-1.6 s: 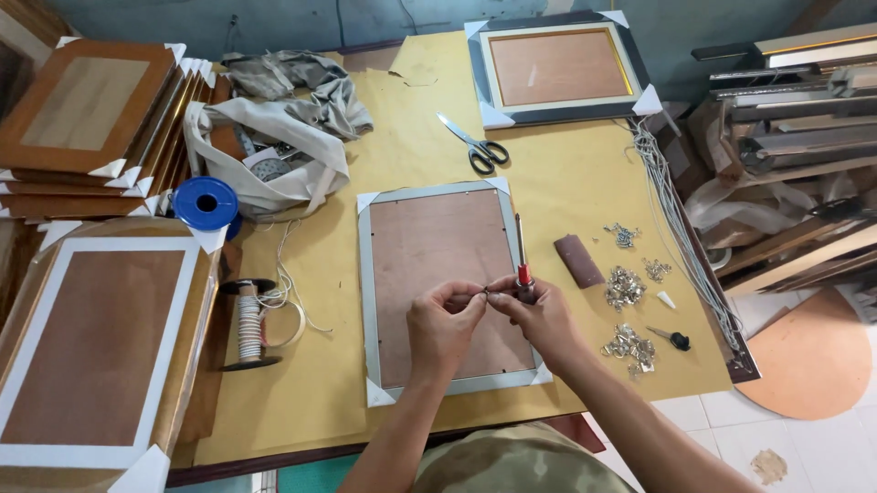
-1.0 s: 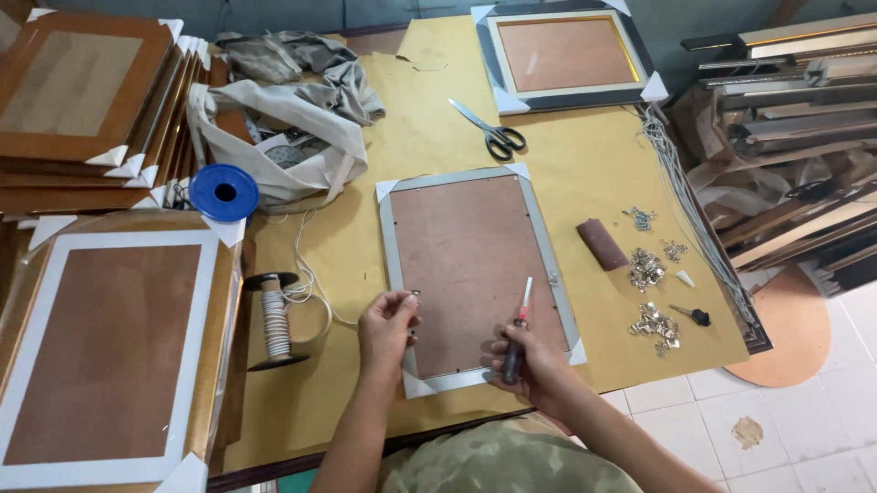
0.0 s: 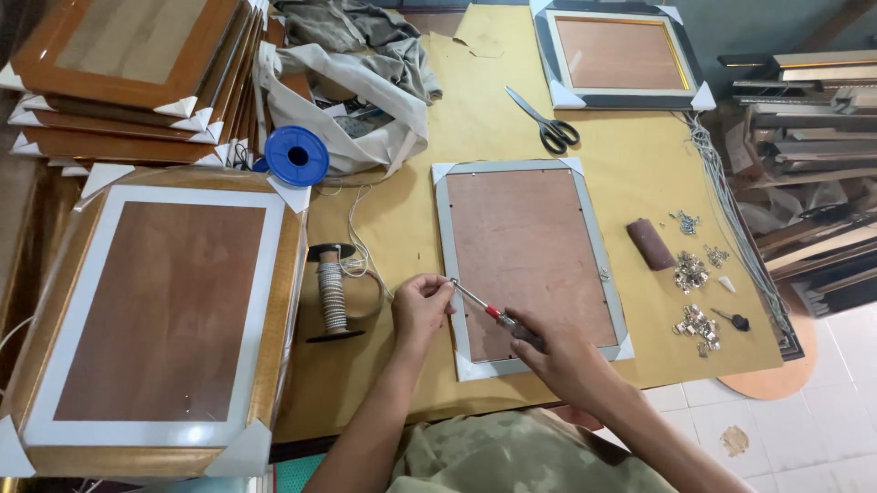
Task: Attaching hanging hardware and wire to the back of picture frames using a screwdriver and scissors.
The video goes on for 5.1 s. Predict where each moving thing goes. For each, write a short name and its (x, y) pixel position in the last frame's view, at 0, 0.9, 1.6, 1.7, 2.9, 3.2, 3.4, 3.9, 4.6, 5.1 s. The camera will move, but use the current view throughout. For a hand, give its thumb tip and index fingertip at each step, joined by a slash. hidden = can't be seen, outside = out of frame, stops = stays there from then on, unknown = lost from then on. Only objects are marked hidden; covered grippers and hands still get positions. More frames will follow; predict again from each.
red-collared screwdriver: (499, 316) (489, 294) (489, 286) (487, 285) (463, 281) (459, 282) (459, 281) (455, 281) stops
left hand: (451, 284)/(452, 287) (449, 300)/(452, 296) (446, 296)/(450, 290) (446, 295)/(452, 289) (444, 293)/(451, 288) (444, 293)/(450, 289) (442, 291)/(448, 286) (443, 290)/(448, 286) (446, 298)/(435, 294) (464, 325)/(465, 305)
right hand: (515, 341)/(507, 310) (520, 301)/(503, 285) (511, 292)/(496, 281) (511, 290)/(487, 284) (490, 285)/(478, 280) (472, 285)/(470, 284) (469, 271)/(491, 258) (480, 273)/(481, 284) (448, 270)/(492, 275) (461, 276)/(492, 266)

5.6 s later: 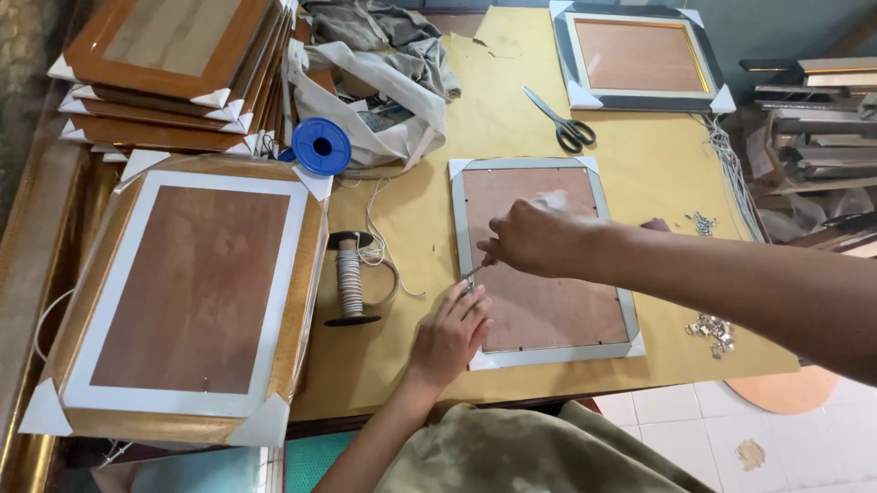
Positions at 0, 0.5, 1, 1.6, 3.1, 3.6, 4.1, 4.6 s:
left hand: (491, 320)/(489, 303) (504, 338)/(496, 307) (505, 341)/(499, 306) (501, 341)/(498, 307) stops
right hand: (490, 246)/(516, 241) (471, 255)/(479, 225) (500, 259)/(478, 238) (491, 255)/(486, 263) (474, 250)/(485, 261) (471, 243)/(481, 251) (465, 254)/(479, 264) (477, 242)/(482, 243)

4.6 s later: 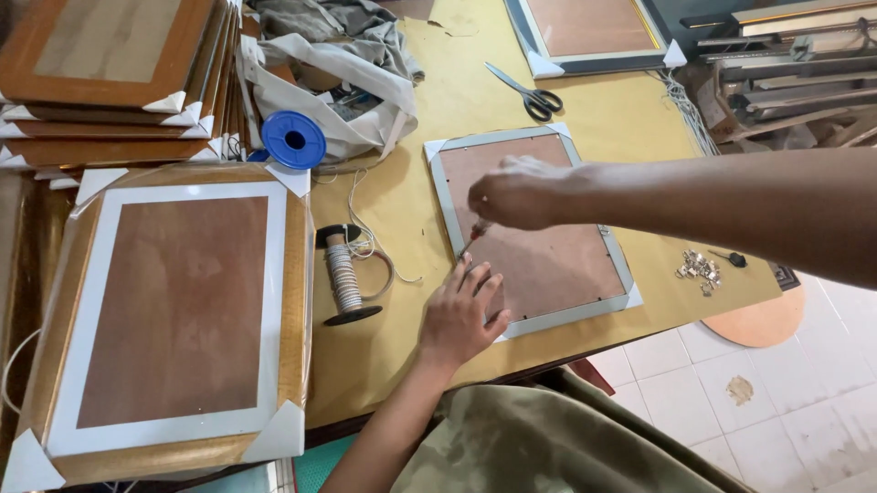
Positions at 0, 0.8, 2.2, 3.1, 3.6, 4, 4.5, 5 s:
red-collared screwdriver: (476, 233) (468, 242) (473, 237) (480, 229) (500, 218) (634, 189) (678, 176) (717, 156)
left hand: (506, 314)/(498, 278) (505, 315)/(497, 281) (507, 316)/(500, 282) (513, 321)/(502, 277) (514, 320)/(505, 277) (501, 276)/(505, 266) (532, 233)/(531, 231) (364, 227)/(343, 220)
right hand: (473, 211)/(477, 214) (500, 236)/(484, 240) (500, 230)/(475, 229) (479, 220)/(475, 196) (487, 196)/(488, 210) (640, 221)/(631, 202) (637, 221)/(639, 203) (593, 211)/(581, 204)

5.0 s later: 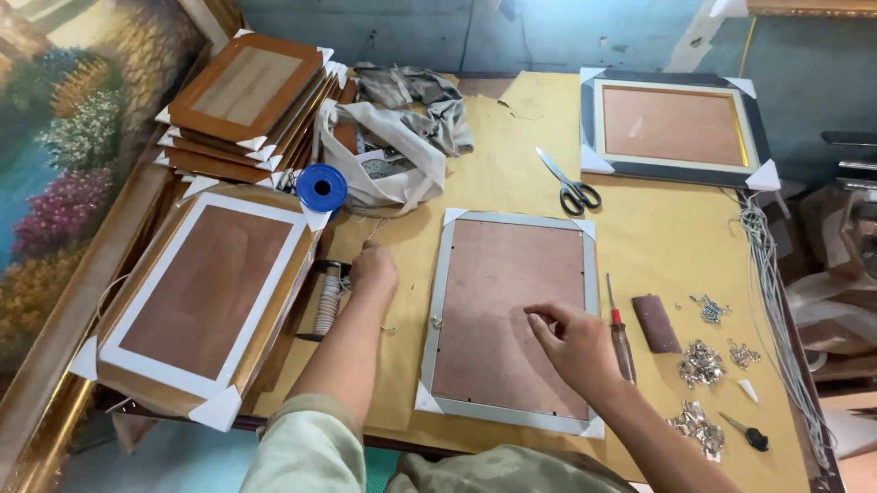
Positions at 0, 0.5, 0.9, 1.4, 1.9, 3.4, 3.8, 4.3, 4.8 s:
black-ended spool of white cord: (327, 301) (327, 301) (327, 301) (327, 301) (327, 301) (307, 297) (280, 317) (359, 287) (322, 263)
length of white hanging cord: (385, 326) (385, 326) (453, 263) (371, 295) (366, 238) (451, 312) (444, 309) (386, 252) (456, 215)
thin scrap of string: (373, 236) (391, 270) (432, 278) (414, 160) (453, 200) stops
left hand: (377, 264)/(364, 253) (389, 264)/(390, 255) (426, 256)/(436, 221) (365, 283)/(363, 285) (353, 243)/(356, 240) (392, 300)/(390, 303) (389, 310)/(382, 311) (321, 210)/(327, 215) (308, 225)/(325, 220)
right hand: (531, 321)/(525, 311) (498, 310)/(488, 302) (433, 276)/(440, 279) (379, 163)/(379, 144) (353, 216)/(353, 247) (486, 245)/(473, 264) (358, 257)/(362, 268) (392, 102)/(389, 127) (611, 165)/(633, 204)

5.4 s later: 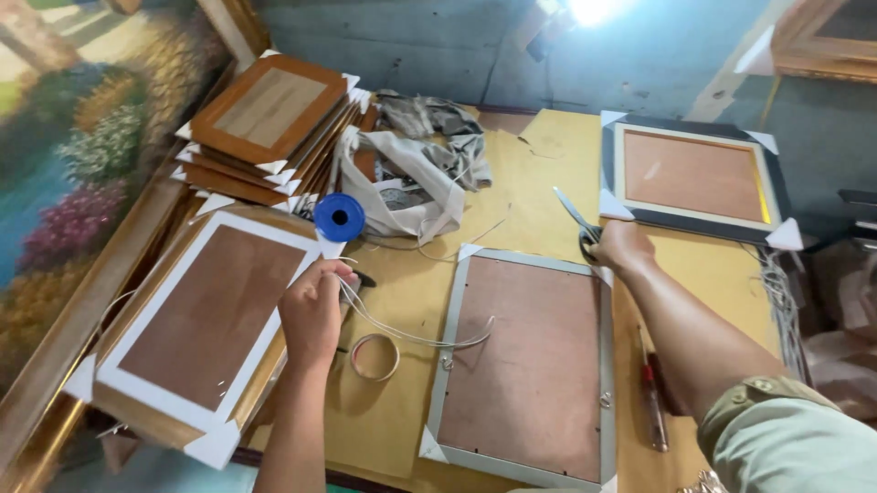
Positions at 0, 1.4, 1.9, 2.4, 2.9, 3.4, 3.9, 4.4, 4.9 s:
black-handled scissors: (584, 229) (314, 294) (321, 300) (316, 310) (509, 265) (669, 294) stops
length of white hanging cord: (418, 340) (345, 379) (321, 377) (326, 376) (354, 386) (411, 391) (446, 383) (427, 384) (557, 350)
left hand: (337, 280)/(354, 275) (307, 291)/(310, 297) (312, 298)/(311, 305) (322, 308)/(322, 309) (307, 305)/(301, 281) (500, 308)/(494, 297) (571, 324)/(568, 317) (538, 330)/(537, 317) (451, 377)/(448, 369)
right hand: (589, 251)/(606, 243) (338, 299)/(331, 333) (345, 303)/(334, 337) (336, 321)/(321, 353) (500, 287)/(516, 281) (656, 324)/(663, 307) (566, 314)/(554, 308) (564, 303)/(557, 297) (484, 359)/(481, 348)

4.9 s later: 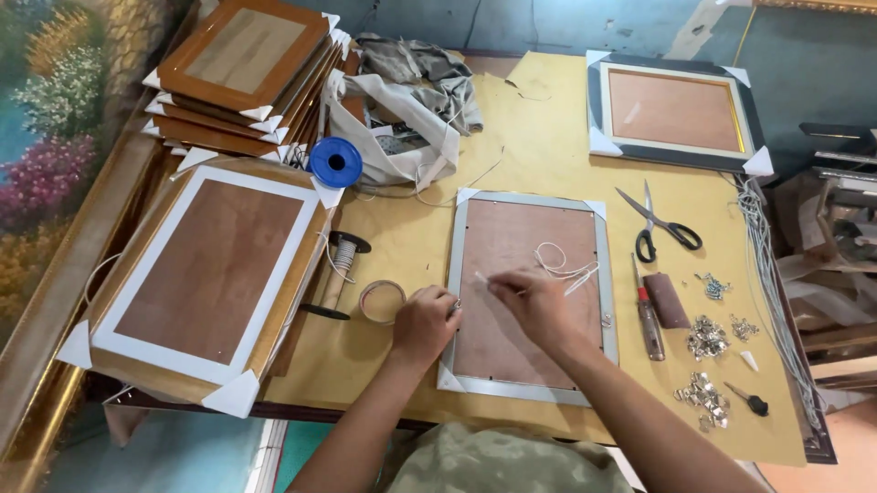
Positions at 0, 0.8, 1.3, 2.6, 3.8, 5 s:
length of white hanging cord: (562, 270) (547, 292) (552, 293) (562, 262) (560, 362) (534, 364)
left hand: (458, 311)/(455, 304) (442, 305)/(449, 294) (446, 304)/(438, 301) (547, 270)/(542, 249) (506, 289)/(527, 290) (600, 308)/(624, 304)
right hand: (493, 287)/(489, 276) (457, 312)/(462, 313) (456, 308)/(461, 306) (586, 269)/(577, 226) (745, 320)/(757, 304) (609, 321)/(621, 334)

